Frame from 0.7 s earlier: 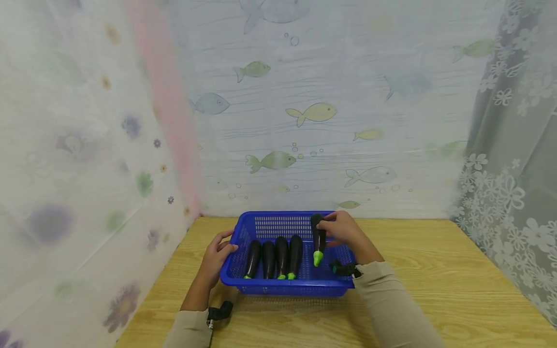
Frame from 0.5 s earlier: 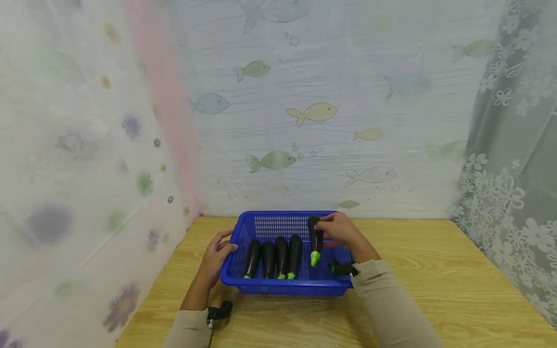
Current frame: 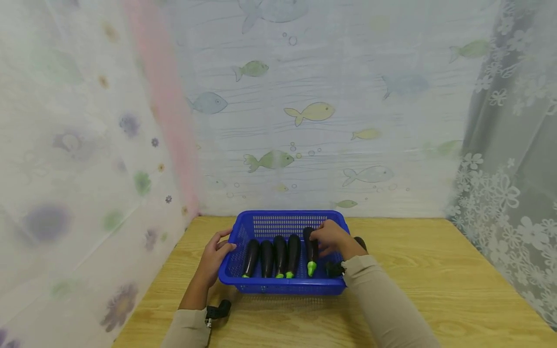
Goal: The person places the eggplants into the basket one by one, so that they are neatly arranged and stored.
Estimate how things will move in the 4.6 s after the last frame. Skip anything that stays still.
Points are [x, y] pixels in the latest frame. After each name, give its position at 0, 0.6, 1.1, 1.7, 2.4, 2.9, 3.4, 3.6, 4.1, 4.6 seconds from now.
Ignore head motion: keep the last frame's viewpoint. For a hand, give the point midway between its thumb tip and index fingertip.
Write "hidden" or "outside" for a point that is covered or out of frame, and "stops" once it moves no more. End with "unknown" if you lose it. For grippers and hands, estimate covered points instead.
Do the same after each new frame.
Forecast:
right hand: [309, 237] [309, 240] [308, 245] [308, 246] [309, 244] [310, 235] [321, 217] [330, 214] [350, 222] [361, 235]

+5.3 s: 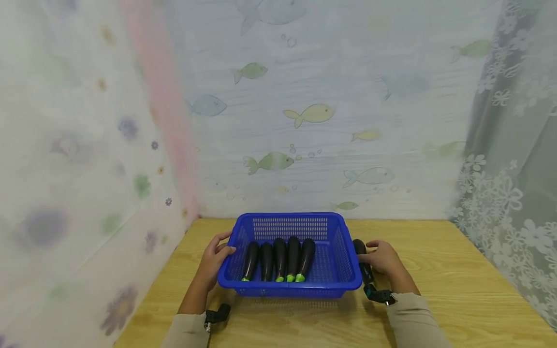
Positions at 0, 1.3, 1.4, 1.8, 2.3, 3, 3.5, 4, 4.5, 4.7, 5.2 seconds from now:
dark purple eggplant with green stem: [364, 262] [374, 239] [375, 239] [377, 238] [368, 237] [350, 237] [338, 237] [322, 247] [320, 254] [318, 257] [317, 261]
right hand: [359, 251] [374, 225] [374, 223] [372, 222] [369, 220] [351, 218] [336, 219] [323, 228] [320, 237] [318, 242] [316, 246]

